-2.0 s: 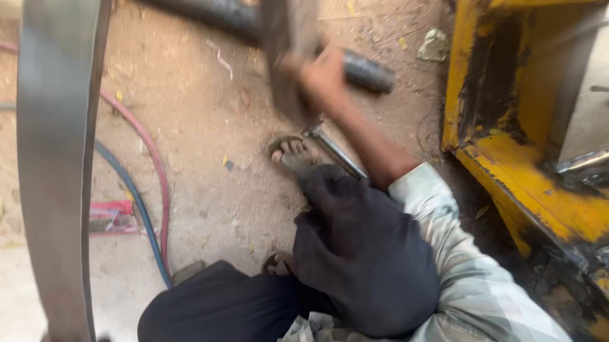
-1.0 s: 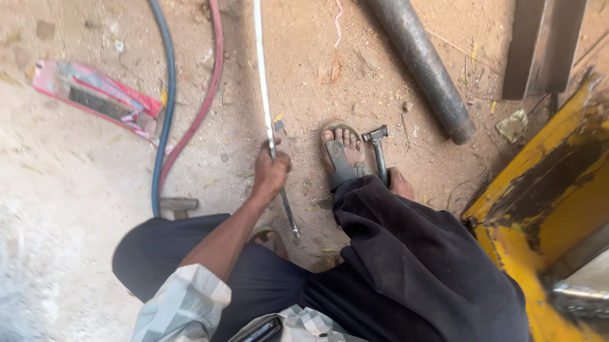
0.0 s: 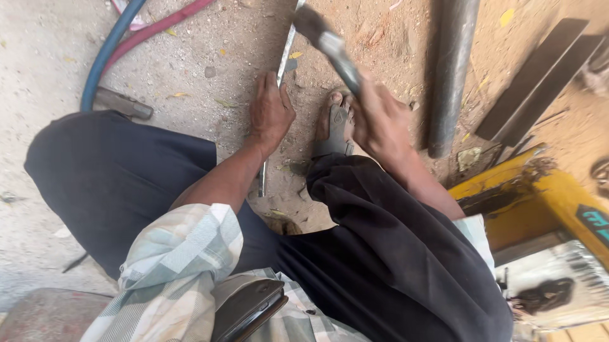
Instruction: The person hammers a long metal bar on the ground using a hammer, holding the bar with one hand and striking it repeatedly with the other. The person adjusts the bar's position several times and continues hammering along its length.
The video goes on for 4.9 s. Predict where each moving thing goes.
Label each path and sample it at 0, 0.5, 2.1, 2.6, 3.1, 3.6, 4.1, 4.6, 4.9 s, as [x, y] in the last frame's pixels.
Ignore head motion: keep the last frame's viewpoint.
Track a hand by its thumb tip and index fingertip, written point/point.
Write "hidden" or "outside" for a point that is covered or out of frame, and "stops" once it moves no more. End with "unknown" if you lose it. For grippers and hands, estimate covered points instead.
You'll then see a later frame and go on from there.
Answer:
long curved flat metal bar: [296, 19] outside outside outside outside outside [309, 36] [318, 4] [315, 1]
metal-handled hammer: [341, 62] [333, 36] outside outside [424, 14] [418, 50] [405, 113] [374, 46] [367, 40]
left hand: [284, 87]/[275, 76] [286, 90]/[278, 81] [289, 99]/[281, 93] [289, 102]/[280, 96] [289, 102]/[279, 93] [313, 64]/[302, 45] [299, 109]/[288, 98] [300, 111]/[291, 102] [301, 112]/[292, 103]
right hand: [353, 98]/[362, 67] [361, 81]/[352, 50] outside outside unknown

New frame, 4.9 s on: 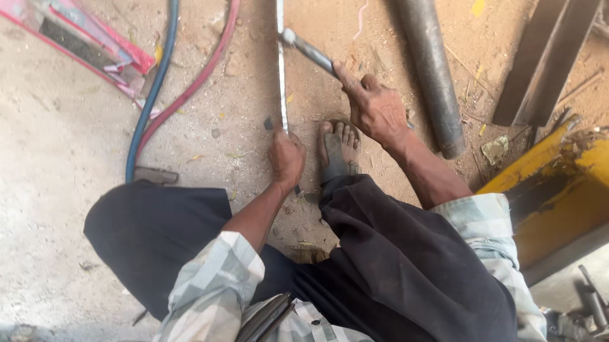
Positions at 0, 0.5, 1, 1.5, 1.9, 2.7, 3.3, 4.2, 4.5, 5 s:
long curved flat metal bar: [281, 43] [283, 63] [282, 50] [103, 51] outside outside [223, 152] [249, 76] [278, 59] [288, 54]
metal-handled hammer: [319, 59] [337, 91] [334, 85] [414, 160] [426, 220] hidden hidden [402, 153] [393, 102] [423, 75]
left hand: [295, 135]/[287, 129] [294, 135]/[290, 133] [292, 132]/[285, 128] [243, 158]/[236, 153] [182, 173]/[172, 156] [305, 197]/[281, 157] [234, 149]/[252, 128] [277, 65]/[270, 65] [287, 55]/[285, 60] [292, 53]/[292, 55]
right hand: [349, 89]/[339, 64] [353, 117]/[349, 94] [354, 127]/[357, 101] [393, 195]/[405, 194] [433, 211]/[448, 158] [386, 182]/[367, 168] [492, 131]/[486, 116] [393, 181]/[405, 182] [401, 142]/[404, 125] [417, 123]/[446, 92]

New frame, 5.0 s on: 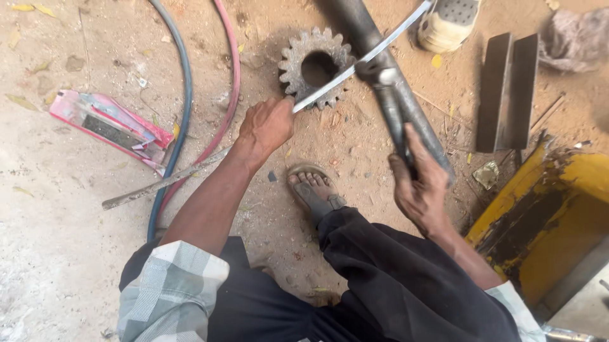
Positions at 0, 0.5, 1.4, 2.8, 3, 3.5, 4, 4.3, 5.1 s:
long curved flat metal bar: [281, 116] [280, 119] [277, 118] [284, 116] [284, 114] [289, 107] [285, 111] [285, 109] [294, 105]
metal-handled hammer: [393, 119] [455, 101] [373, 107] [375, 102] [402, 91] [400, 78] [426, 85] [365, 102] [374, 109]
left hand: [284, 114]/[285, 116] [289, 118]/[284, 120] [272, 131]/[264, 128] [244, 154]/[236, 146] [241, 155]/[233, 150] [238, 156]/[228, 151] [260, 136]/[252, 136] [291, 114]/[280, 121] [306, 99]/[300, 105]
right hand: [396, 158]/[414, 130] [424, 143]/[445, 127] [392, 148]/[407, 121] [396, 138]/[398, 111] [401, 133]/[414, 110] [404, 118]/[415, 93] [423, 128]/[448, 106] [389, 139]/[399, 114] [383, 151]/[393, 129]

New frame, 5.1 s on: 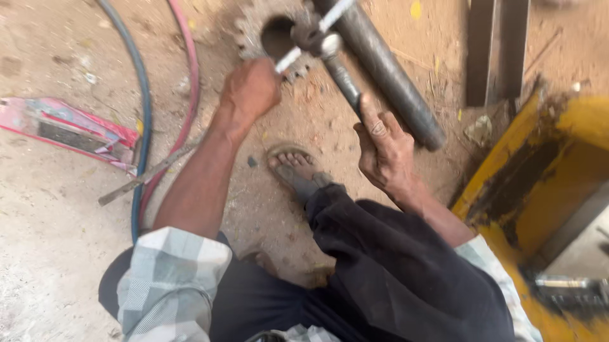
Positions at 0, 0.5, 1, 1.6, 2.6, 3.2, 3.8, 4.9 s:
long curved flat metal bar: [262, 84] [262, 81] [254, 80] [257, 82] [247, 87] [252, 90] [255, 82] [272, 59]
metal-handled hammer: [344, 81] [406, 75] [373, 81] [329, 68] [419, 89] [344, 47] [333, 31] [423, 40]
left hand: [274, 76]/[269, 83] [269, 88]/[261, 90] [240, 106]/[225, 112] [238, 113]/[227, 138] [226, 123]/[204, 143] [215, 128]/[200, 146] [222, 116]/[211, 135] [240, 146]/[221, 150]
right hand: [360, 126]/[365, 102] [388, 112]/[408, 90] [375, 125]/[393, 98] [355, 110]/[354, 82] [375, 102]/[378, 72] [361, 99]/[362, 73] [362, 76]/[351, 48] [413, 104]/[436, 72]

